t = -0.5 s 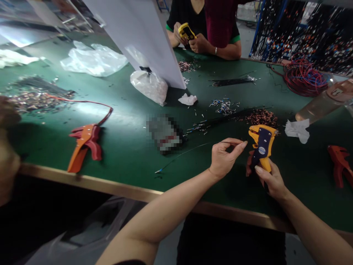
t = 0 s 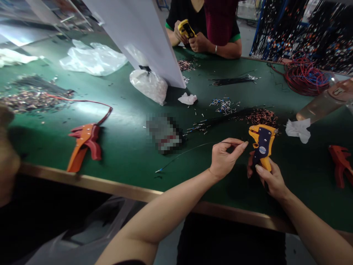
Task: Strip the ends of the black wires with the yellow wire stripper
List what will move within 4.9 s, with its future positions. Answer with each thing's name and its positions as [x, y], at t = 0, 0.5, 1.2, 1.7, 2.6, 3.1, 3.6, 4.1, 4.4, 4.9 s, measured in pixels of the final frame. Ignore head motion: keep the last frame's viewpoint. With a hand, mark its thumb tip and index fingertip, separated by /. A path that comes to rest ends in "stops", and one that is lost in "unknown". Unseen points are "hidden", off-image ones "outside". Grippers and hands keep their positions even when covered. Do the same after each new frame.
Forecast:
yellow and navy wire stripper: [263, 150] [265, 150] [263, 148] [261, 151] [264, 149] [263, 151] [263, 153] [268, 150] [273, 146] [264, 152]
thin black wire with blue tip: [200, 146] [200, 145] [192, 140] [195, 137] [191, 136] [193, 135] stops
left hand: [247, 144]/[247, 147] [247, 144]/[247, 148] [234, 126]/[231, 133] [238, 130]/[235, 135] [236, 128]/[232, 133] [237, 129]/[233, 134] [238, 129]/[234, 135] [237, 129]/[233, 134] [240, 132]/[236, 136] [237, 129]/[232, 133]
right hand: [255, 166]/[251, 158] [258, 163]/[255, 160] [264, 167]/[250, 158] [261, 170]/[249, 162] [260, 169]/[251, 158] [264, 174]/[249, 160] [260, 171]/[250, 165] [265, 170]/[253, 161] [271, 165]/[257, 152] [264, 173]/[249, 158]

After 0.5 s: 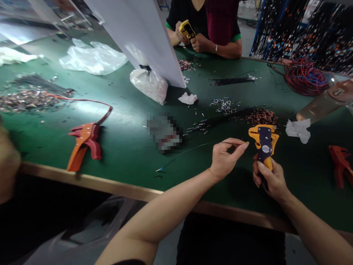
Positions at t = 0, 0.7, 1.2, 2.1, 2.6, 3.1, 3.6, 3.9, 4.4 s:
yellow and navy wire stripper: [265, 149] [264, 148] [262, 150] [264, 149] [263, 151] [263, 153] [268, 149] [273, 145] [264, 152]
thin black wire with blue tip: [201, 145] [192, 139] [195, 137] [192, 136] [193, 135] stops
left hand: [247, 144]/[247, 148] [235, 126]/[232, 132] [239, 130]/[235, 135] [236, 128]/[232, 133] [237, 128]/[233, 133] [238, 129]/[235, 135] [237, 128]/[233, 134] [240, 131]/[236, 136] [237, 129]/[233, 133]
right hand: [258, 162]/[255, 160] [264, 167]/[250, 158] [261, 170]/[249, 161] [261, 169]/[251, 158] [264, 174]/[250, 160] [260, 171]/[250, 165] [265, 170]/[253, 161] [271, 165]/[258, 152] [264, 173]/[249, 158]

